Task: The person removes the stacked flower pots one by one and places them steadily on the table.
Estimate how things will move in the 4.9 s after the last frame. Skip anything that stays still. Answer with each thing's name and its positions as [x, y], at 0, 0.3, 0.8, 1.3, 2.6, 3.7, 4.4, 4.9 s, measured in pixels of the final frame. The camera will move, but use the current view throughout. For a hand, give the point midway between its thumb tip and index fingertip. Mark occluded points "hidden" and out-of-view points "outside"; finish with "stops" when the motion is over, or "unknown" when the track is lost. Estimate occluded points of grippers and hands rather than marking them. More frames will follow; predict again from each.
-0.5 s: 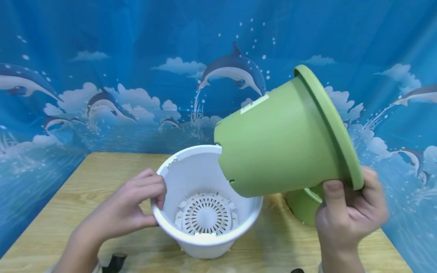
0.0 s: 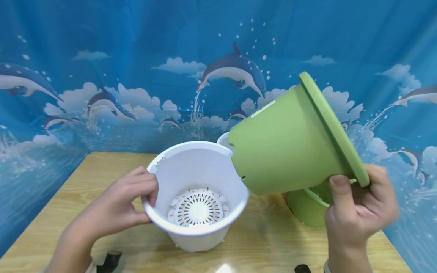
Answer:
large green plastic flower pot: [297, 142] [294, 154] [296, 165] [285, 183] [274, 197] [271, 202] stops
large white plastic flower pot: [196, 196] [191, 193] [178, 185] [170, 179] [168, 179] [167, 179] [169, 178] [176, 177]
left hand: [155, 213] [151, 211] [141, 204] [139, 200] [140, 200] [140, 199] [148, 200] [161, 200]
right hand: [338, 170] [326, 171] [319, 175] [293, 185] [263, 210] [258, 225] stops

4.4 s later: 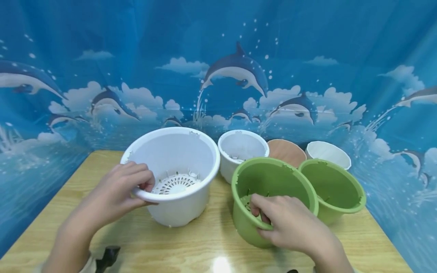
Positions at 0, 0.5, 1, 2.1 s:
large white plastic flower pot: [172, 176] [179, 176] [190, 175] [194, 176]
left hand: [151, 198] [165, 198] [180, 199] [191, 202]

